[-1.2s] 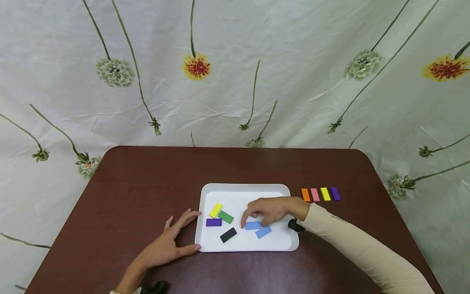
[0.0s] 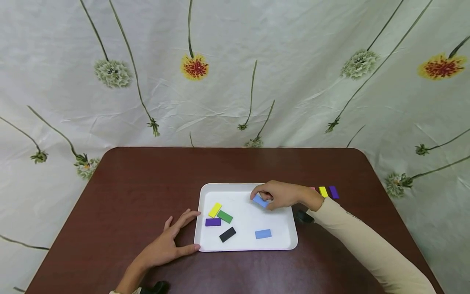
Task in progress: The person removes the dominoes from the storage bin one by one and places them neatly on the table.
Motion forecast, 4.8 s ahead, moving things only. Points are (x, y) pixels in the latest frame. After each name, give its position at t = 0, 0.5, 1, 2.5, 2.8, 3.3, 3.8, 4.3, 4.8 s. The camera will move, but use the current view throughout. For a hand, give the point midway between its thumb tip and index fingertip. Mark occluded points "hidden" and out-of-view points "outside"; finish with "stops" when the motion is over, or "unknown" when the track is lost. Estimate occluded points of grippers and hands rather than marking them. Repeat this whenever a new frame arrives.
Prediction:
light blue domino: (261, 201) (276, 188) (314, 182) (343, 192) stops
right hand: (250, 204) (265, 189) (302, 183) (331, 192) (331, 189) (308, 182) (264, 187) (228, 209) (220, 217)

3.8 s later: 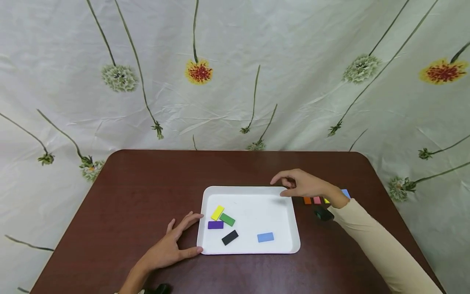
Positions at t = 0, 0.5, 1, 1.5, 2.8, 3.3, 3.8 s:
right hand: (267, 190) (231, 211) (223, 219) stops

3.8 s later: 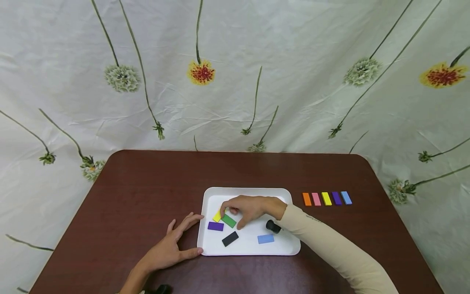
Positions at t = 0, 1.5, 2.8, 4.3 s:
green domino: (229, 220) (232, 223) (278, 201) (353, 217)
right hand: (221, 223) (223, 224) (267, 202) (341, 217)

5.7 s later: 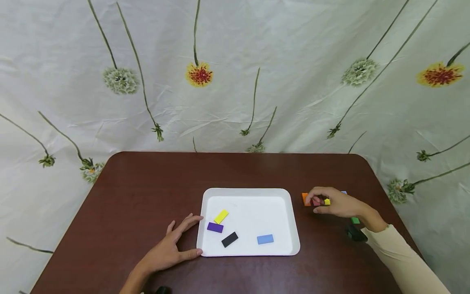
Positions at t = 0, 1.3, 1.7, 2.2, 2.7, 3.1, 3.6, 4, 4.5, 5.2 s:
light blue domino: (265, 239) (265, 239) (266, 239) (266, 239) (264, 234) (275, 221) (314, 212) (337, 217) (341, 216) (342, 216)
right hand: (301, 208) (257, 238) (258, 240) (256, 241) (254, 237) (265, 223) (302, 214) (324, 218) (328, 218) (328, 215)

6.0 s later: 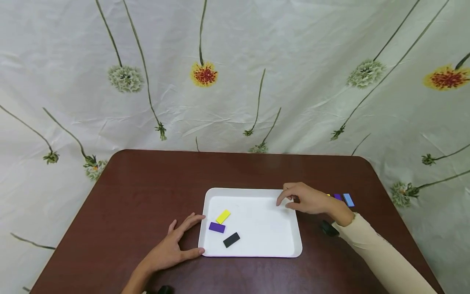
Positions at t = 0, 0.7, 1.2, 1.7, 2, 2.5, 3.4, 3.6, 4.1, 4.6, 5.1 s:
yellow domino: (224, 216) (224, 216) (223, 217) (225, 217) (226, 217) (229, 213) (259, 194) (271, 196) (297, 198) (322, 208) (333, 217)
right hand: (273, 206) (223, 206) (214, 213) (217, 214) (216, 217) (220, 214) (249, 197) (262, 197) (287, 199) (311, 209) (321, 216)

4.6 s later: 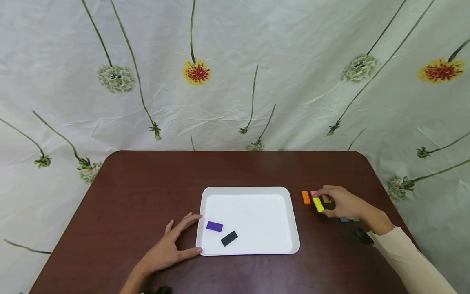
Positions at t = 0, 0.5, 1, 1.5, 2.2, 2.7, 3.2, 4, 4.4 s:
yellow domino: (318, 204) (330, 213) stops
purple domino: (214, 226) (214, 226) (214, 226) (214, 226) (214, 226) (214, 226) (214, 226) (221, 216) (263, 198)
right hand: (308, 205) (318, 213) (319, 213) (315, 208) (260, 201) (226, 211) (208, 221) (214, 215) (254, 199)

